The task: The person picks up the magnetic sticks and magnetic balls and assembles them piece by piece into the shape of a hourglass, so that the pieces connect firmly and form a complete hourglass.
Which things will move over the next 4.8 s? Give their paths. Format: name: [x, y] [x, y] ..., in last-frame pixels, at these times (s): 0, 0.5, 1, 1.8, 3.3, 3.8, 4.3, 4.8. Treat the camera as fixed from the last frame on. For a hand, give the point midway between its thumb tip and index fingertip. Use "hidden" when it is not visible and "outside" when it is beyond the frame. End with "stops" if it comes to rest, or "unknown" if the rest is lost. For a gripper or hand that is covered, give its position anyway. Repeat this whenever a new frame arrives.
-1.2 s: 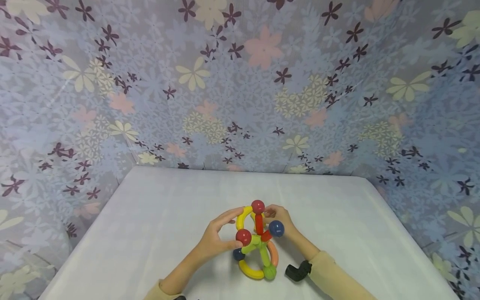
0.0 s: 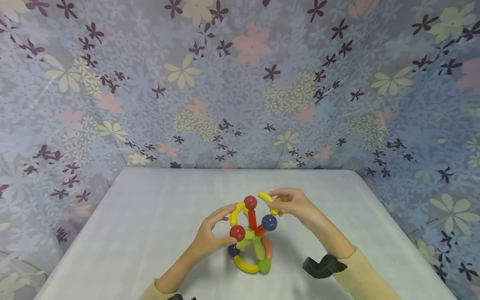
curved yellow magnetic stick: hidden hidden hidden hidden hidden hidden [258, 221] [294, 220]
right hand: [274, 199] [272, 200] [273, 195] [274, 200] [271, 198] [262, 205] [259, 212] [295, 213]

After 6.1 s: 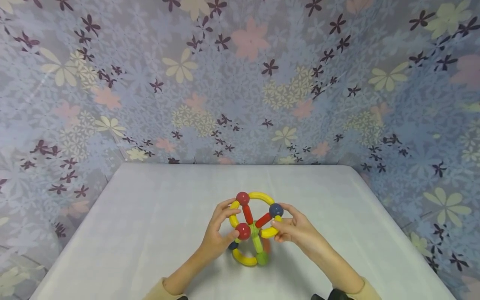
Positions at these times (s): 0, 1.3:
right hand: [279, 212] [273, 199]

